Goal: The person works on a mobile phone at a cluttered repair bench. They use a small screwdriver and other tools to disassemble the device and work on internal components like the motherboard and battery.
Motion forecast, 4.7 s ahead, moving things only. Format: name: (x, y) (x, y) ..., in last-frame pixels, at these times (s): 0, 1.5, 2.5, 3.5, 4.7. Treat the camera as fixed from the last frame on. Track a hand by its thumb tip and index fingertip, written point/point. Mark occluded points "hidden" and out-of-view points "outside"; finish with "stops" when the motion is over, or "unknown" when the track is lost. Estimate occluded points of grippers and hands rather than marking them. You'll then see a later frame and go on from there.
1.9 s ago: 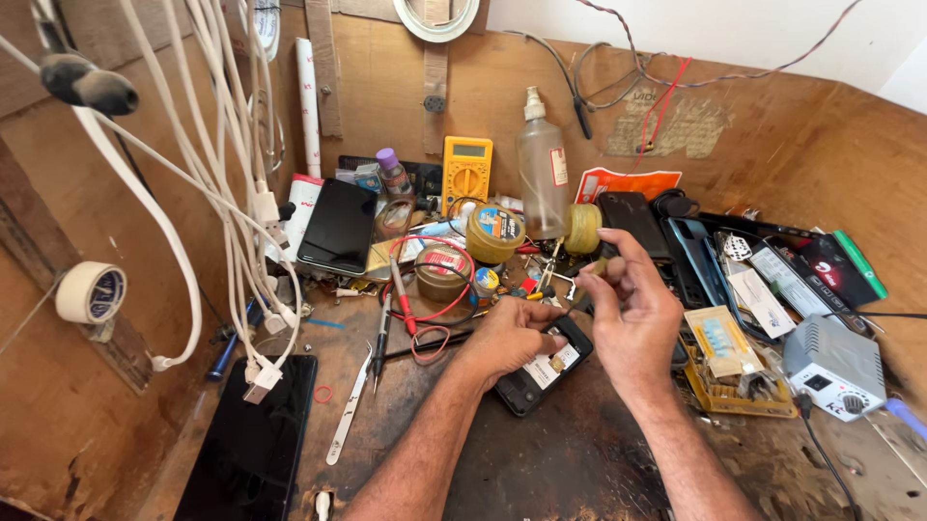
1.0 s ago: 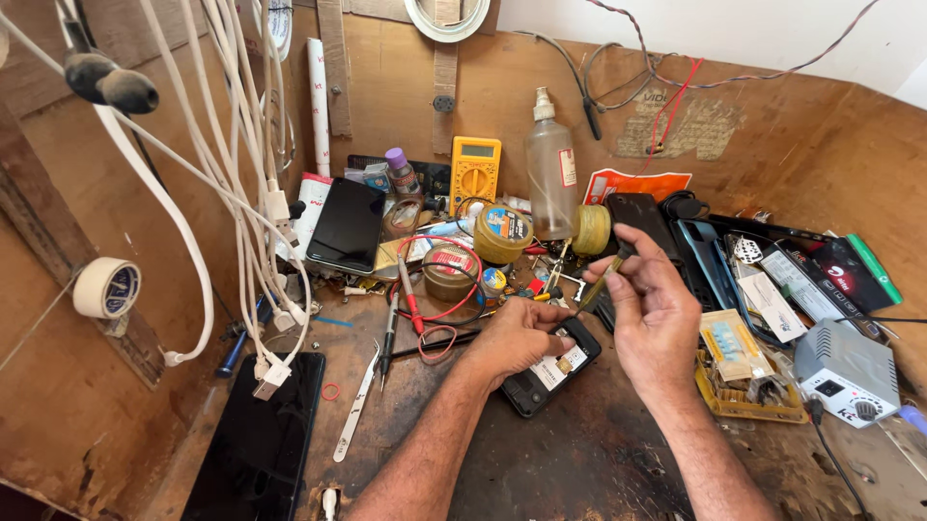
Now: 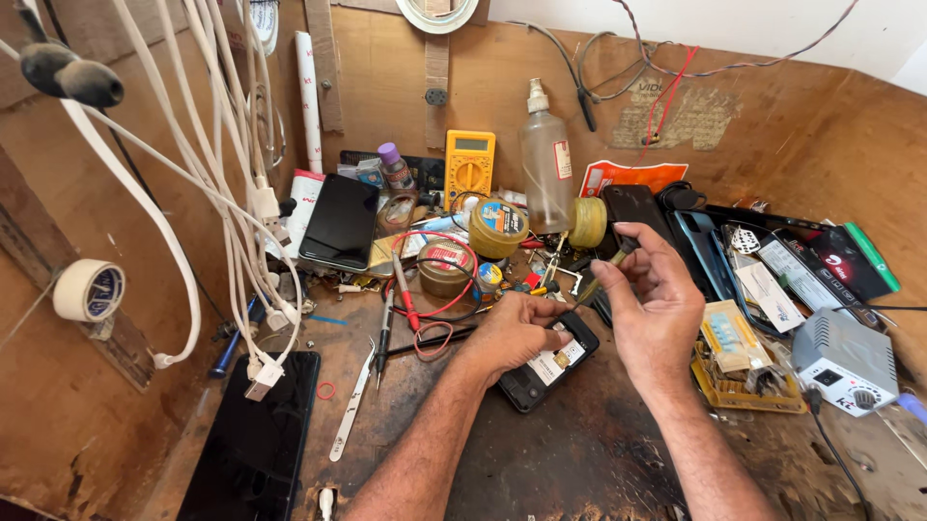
small black phone with open back and white label: (549, 363) (549, 363) (599, 305) (548, 360) (544, 362)
small yellow-green screwdriver: (601, 276) (657, 281) (694, 297) (640, 281) (607, 281)
left hand: (568, 345)/(581, 317) (572, 342)/(577, 327) (579, 311)/(603, 296) (563, 329)/(566, 303) (555, 332)/(560, 305)
right hand: (598, 265)/(621, 222) (661, 285)/(713, 240) (696, 299)/(757, 269) (630, 288)/(687, 242) (594, 286)/(635, 233)

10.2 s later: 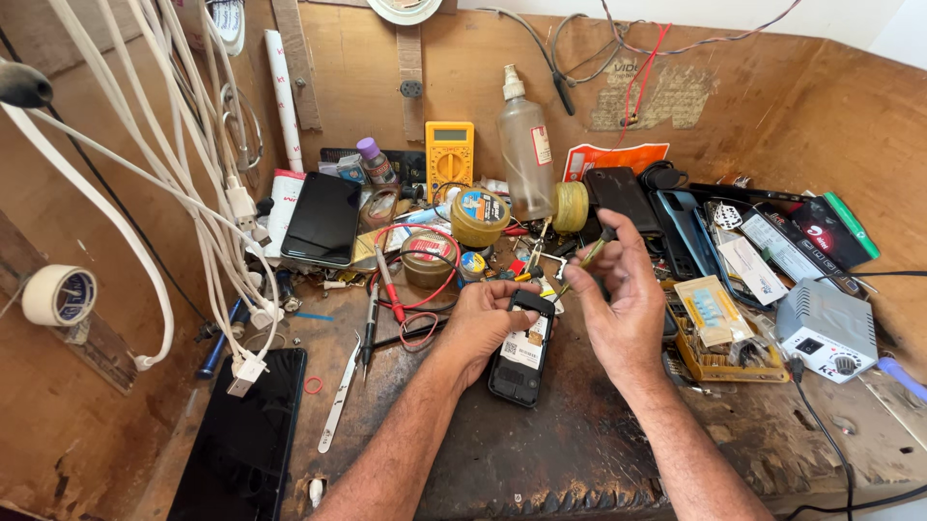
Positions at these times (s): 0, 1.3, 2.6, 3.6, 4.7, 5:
small black phone with open back and white label: (521, 349) (523, 350) (524, 349) (506, 278) (539, 299) (537, 298)
small yellow-green screwdriver: (585, 262) (590, 261) (631, 263) (678, 271) (629, 281) (625, 283)
left hand: (536, 320)/(540, 290) (536, 321)/(543, 293) (537, 320)/(542, 295) (589, 297)/(595, 300) (556, 281)/(559, 242) (554, 277)/(555, 240)
right hand: (569, 271)/(603, 216) (582, 266)/(608, 219) (629, 260)/(679, 212) (684, 262)/(741, 240) (603, 268)/(592, 264) (595, 272)/(586, 268)

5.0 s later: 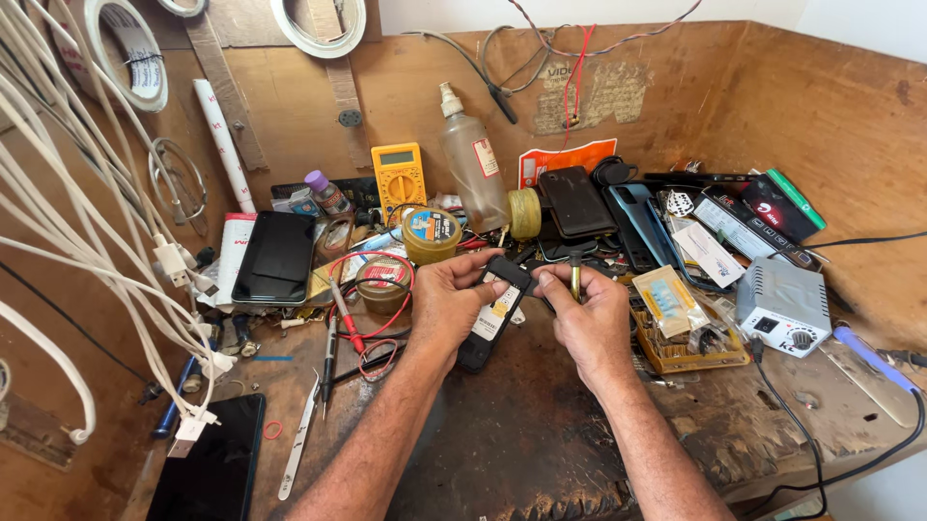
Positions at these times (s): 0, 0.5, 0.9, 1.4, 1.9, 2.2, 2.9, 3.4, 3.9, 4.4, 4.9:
small black phone with open back and white label: (492, 311) (497, 310) (502, 310) (493, 314) (478, 329) (492, 345) (496, 344) (492, 350) (485, 341) (477, 330) (479, 335)
small yellow-green screwdriver: (575, 285) (578, 284) (572, 304) (568, 307) (568, 280) (545, 280) (564, 275) (557, 278) (542, 293) (537, 300) (532, 308)
left hand: (505, 288)/(503, 251) (510, 290)/(505, 252) (512, 298)/(509, 264) (500, 297)/(500, 270) (467, 297)/(468, 292) (484, 330)/(479, 292) (487, 346)/(486, 301) (476, 321)/(472, 303) (456, 324)/(445, 283) (446, 328)/(436, 309) (338, 380)/(314, 341)
right hand: (545, 279)/(537, 275) (536, 277)/(540, 280) (538, 289)/(541, 298) (536, 296)/(540, 307) (553, 279)/(558, 262) (546, 285)/(544, 262) (559, 272)/(565, 271) (554, 273)/(565, 262) (537, 298)/(541, 286) (483, 357)/(476, 306) (483, 350)/(482, 304)

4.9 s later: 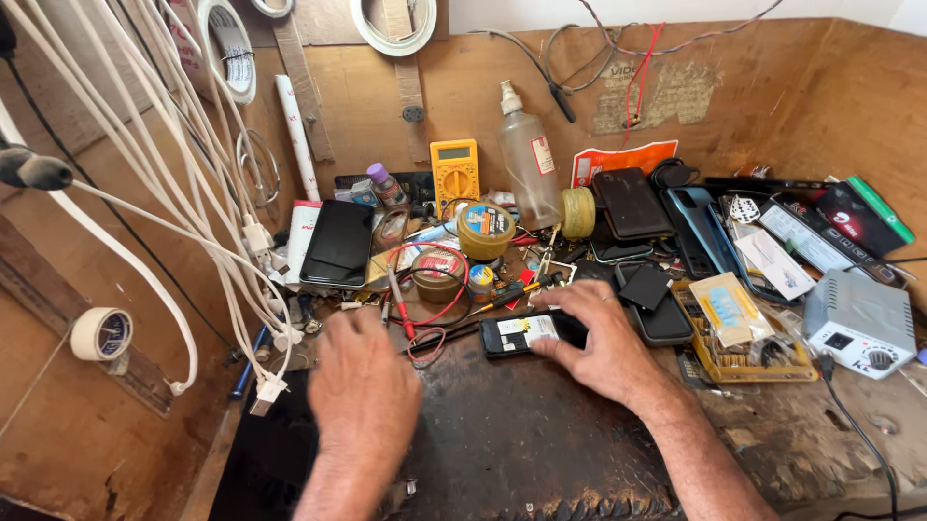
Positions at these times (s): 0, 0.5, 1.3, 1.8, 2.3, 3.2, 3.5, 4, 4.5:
small yellow-green screwdriver: (586, 312) (580, 319) hidden hidden (557, 293) stops
silver tweezers: hidden hidden (521, 285) (564, 297) (568, 310) (550, 323) (548, 326) stops
left hand: (398, 364)/(379, 326) (363, 360)/(347, 328) (510, 273)/(497, 235) (526, 327)/(509, 287) (519, 354)/(503, 293) (523, 354)/(503, 299) stops
right hand: (535, 349)/(536, 304) (548, 319)/(551, 300) (552, 310)/(539, 292) (564, 304)/(559, 289) (562, 319)/(567, 311) (554, 327)/(555, 314) (549, 331)/(550, 319) stops

